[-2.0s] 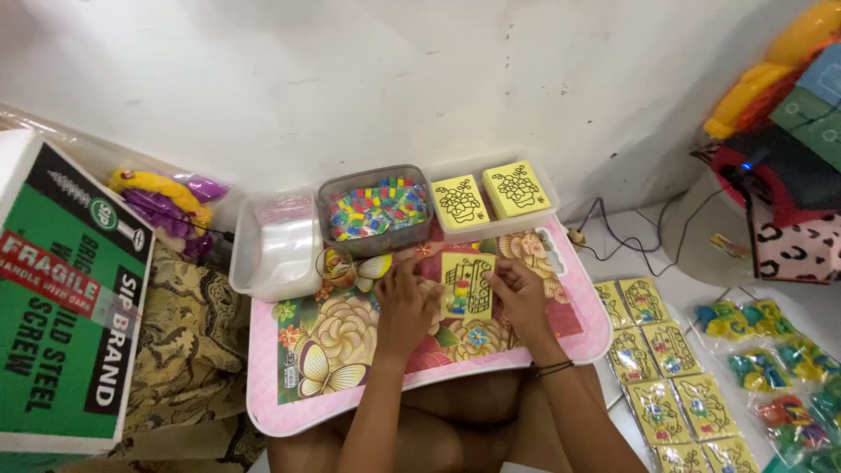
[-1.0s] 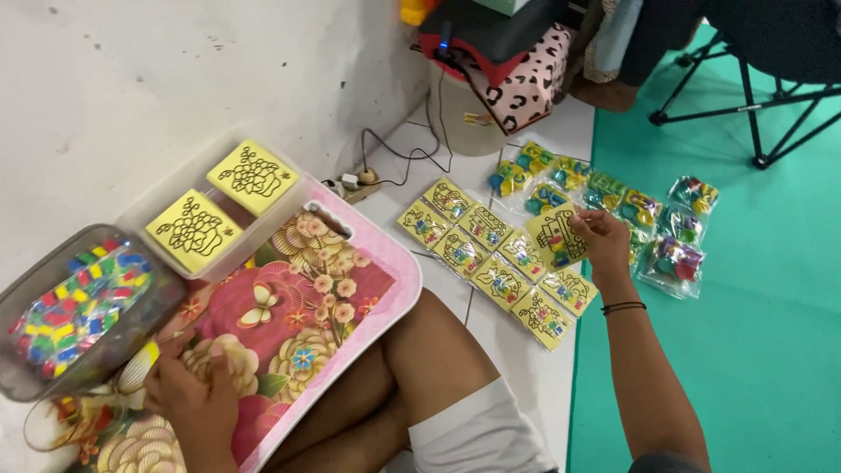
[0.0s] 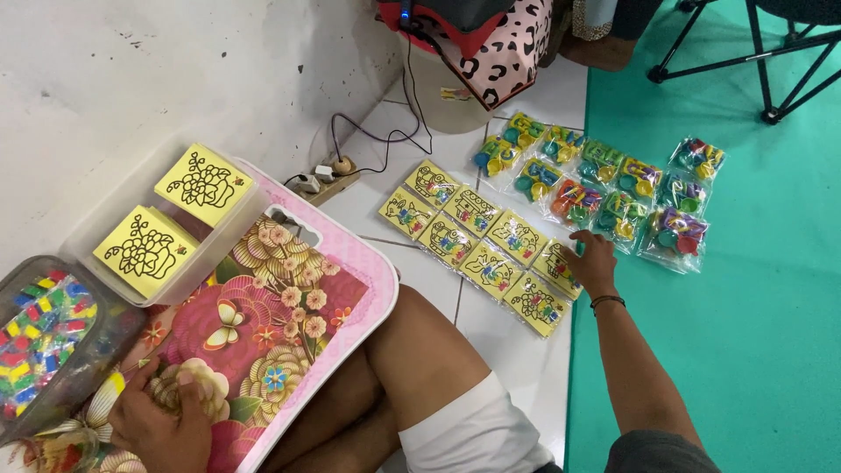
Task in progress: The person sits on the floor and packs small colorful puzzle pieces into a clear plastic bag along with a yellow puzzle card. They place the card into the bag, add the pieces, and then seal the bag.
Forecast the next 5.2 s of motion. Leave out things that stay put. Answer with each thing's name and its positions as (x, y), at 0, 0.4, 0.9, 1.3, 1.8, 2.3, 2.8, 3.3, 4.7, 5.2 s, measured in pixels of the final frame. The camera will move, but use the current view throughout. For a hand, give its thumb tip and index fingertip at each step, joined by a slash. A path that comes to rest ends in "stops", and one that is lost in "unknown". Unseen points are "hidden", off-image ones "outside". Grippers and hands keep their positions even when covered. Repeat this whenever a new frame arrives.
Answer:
left hand: (190, 381)/(158, 366) (197, 367)/(169, 353) (203, 360)/(178, 342) (202, 359)/(182, 341) (202, 357)/(183, 341) (203, 360)/(184, 340) (203, 363)/(185, 346) (206, 355)/(186, 344) (203, 358)/(186, 348) (204, 360)/(193, 348)
right hand: (563, 251)/(572, 239) (563, 269)/(558, 248) (564, 275)/(564, 250) (568, 274)/(565, 252) (572, 287)/(563, 258) (533, 318)/(530, 284) (535, 323)/(526, 292) (537, 325)/(526, 293) (551, 305)/(534, 288) (535, 317)/(533, 298)

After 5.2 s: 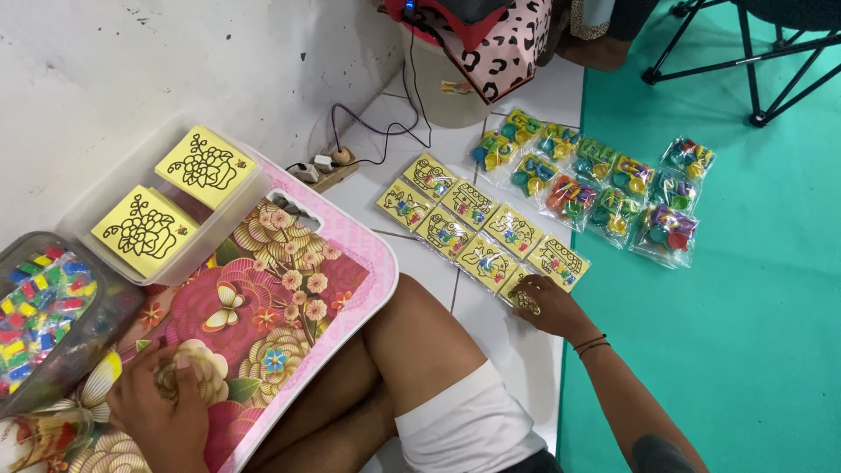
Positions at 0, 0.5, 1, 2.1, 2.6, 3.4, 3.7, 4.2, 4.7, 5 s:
right hand: (521, 311)/(517, 293) (524, 304)/(517, 284) (560, 282)/(551, 265) (561, 273)/(551, 257) (555, 278)/(548, 258) (550, 276)/(546, 262) (554, 264)/(558, 235) (557, 267)/(558, 232) (556, 265)/(558, 231) (551, 260)/(554, 224)

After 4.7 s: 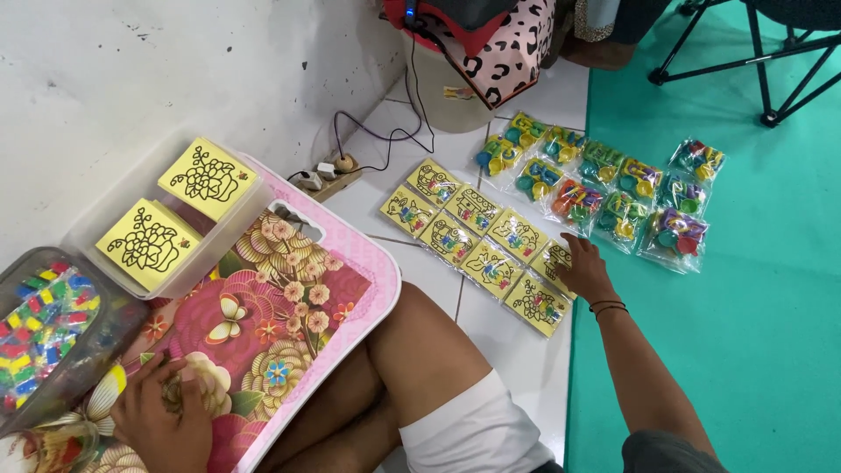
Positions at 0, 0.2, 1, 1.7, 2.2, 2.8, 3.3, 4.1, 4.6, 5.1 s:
left hand: (192, 380)/(182, 368) (189, 379)/(180, 366) (193, 380)/(184, 369) (194, 380)/(185, 369) (191, 377)/(183, 368) (191, 376)/(183, 367) (192, 384)/(184, 370) (194, 385)/(183, 369) (190, 389)/(168, 368) (206, 375)/(162, 348)
right hand: (561, 270)/(562, 235) (555, 265)/(558, 229) (515, 241)/(502, 218) (514, 240)/(502, 219) (489, 272)/(475, 247) (487, 272)/(476, 250) (450, 263)/(436, 245) (439, 228)/(428, 199) (218, 282)/(177, 267) (224, 334)/(220, 322)

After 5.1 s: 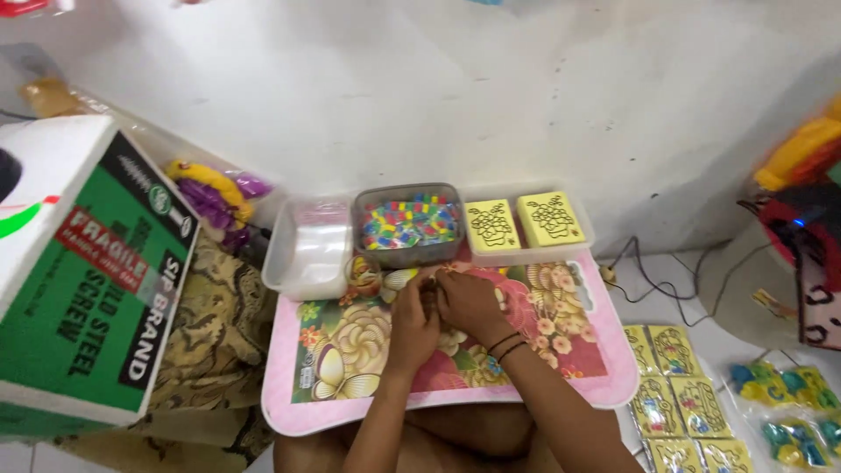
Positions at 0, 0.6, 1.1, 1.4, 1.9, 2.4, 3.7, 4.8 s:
empty clear plastic bag: hidden hidden hidden hidden (305, 240) (321, 183) (432, 265) (432, 267)
left hand: (440, 309)/(433, 273) (431, 292)/(429, 268) (326, 234)/(326, 214) (315, 247)/(306, 241) (311, 257)/(306, 251) (300, 217)/(320, 200) (414, 279)/(411, 257) (407, 269)/(407, 285)
right hand: (442, 292)/(442, 283) (442, 282)/(446, 278) (423, 270)/(433, 268) (425, 267)/(431, 265) (425, 263)/(431, 263) (432, 256)/(430, 254) (468, 238)/(465, 239) (459, 245)/(460, 247)

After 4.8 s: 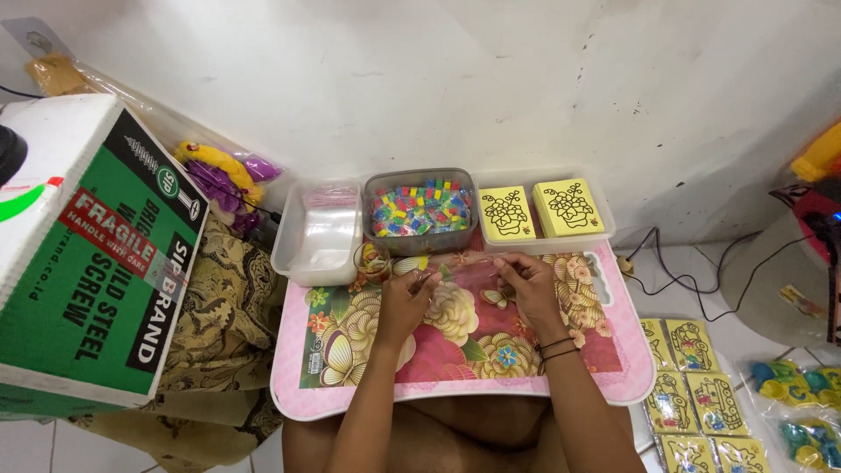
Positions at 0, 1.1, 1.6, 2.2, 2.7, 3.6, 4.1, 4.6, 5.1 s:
left hand: (440, 277)/(436, 293) (435, 275)/(437, 280) (438, 279)/(443, 286) (409, 266)/(440, 284) (432, 277)/(441, 291) (435, 281)/(440, 287) (435, 281)/(437, 285) (432, 279)/(435, 278) (420, 269)/(428, 286)
right hand: (496, 261)/(496, 263) (500, 263)/(497, 258) (503, 263)/(492, 259) (514, 257)/(497, 253) (510, 261)/(492, 260) (520, 257)/(496, 252) (502, 267)/(488, 265) (510, 259)/(490, 257) (514, 258)/(491, 254)

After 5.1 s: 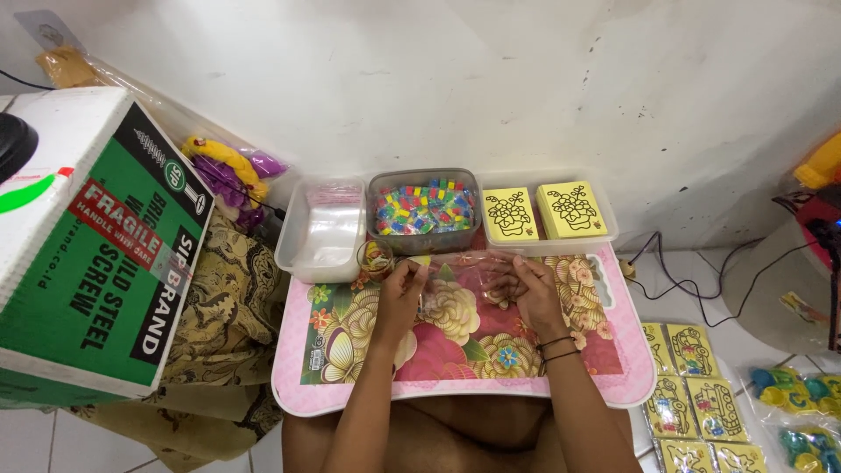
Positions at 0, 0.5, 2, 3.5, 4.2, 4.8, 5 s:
right hand: (519, 256)/(495, 252) (521, 257)/(497, 251) (528, 254)/(507, 253) (515, 254)/(496, 249) (506, 259)/(490, 252) (552, 254)/(542, 244) (563, 234)/(557, 225)

